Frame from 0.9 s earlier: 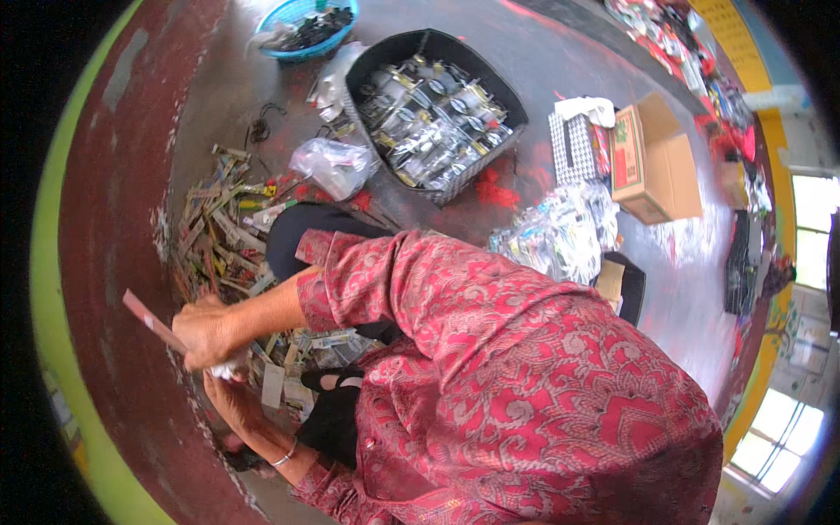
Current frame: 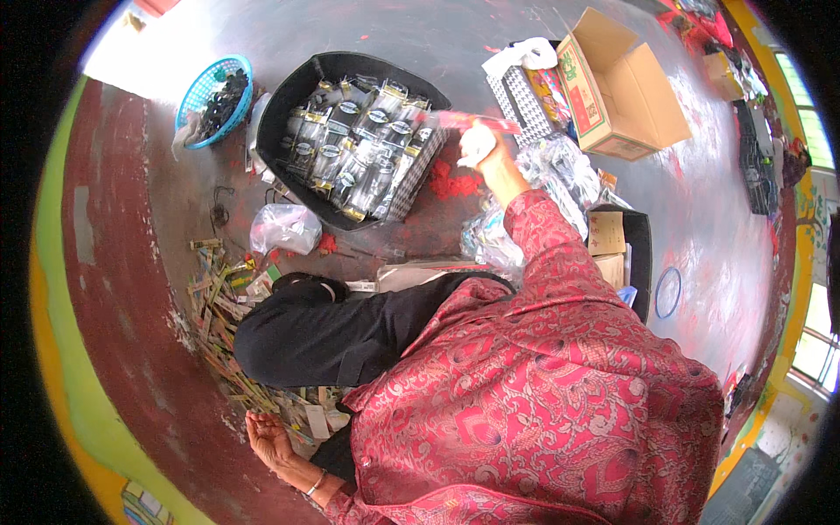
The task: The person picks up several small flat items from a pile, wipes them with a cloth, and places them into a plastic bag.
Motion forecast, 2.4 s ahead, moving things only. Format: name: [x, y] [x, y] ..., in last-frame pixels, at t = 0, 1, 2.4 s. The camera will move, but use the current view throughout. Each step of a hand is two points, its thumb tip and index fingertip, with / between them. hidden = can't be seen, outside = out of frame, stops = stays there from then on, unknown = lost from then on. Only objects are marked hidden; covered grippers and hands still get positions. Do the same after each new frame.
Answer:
left hand: [245, 419]/[248, 413] [234, 416]/[235, 407] [320, 428]/[308, 418]
right hand: [477, 117]/[468, 126] [493, 120]/[492, 124] [249, 369]/[243, 376]

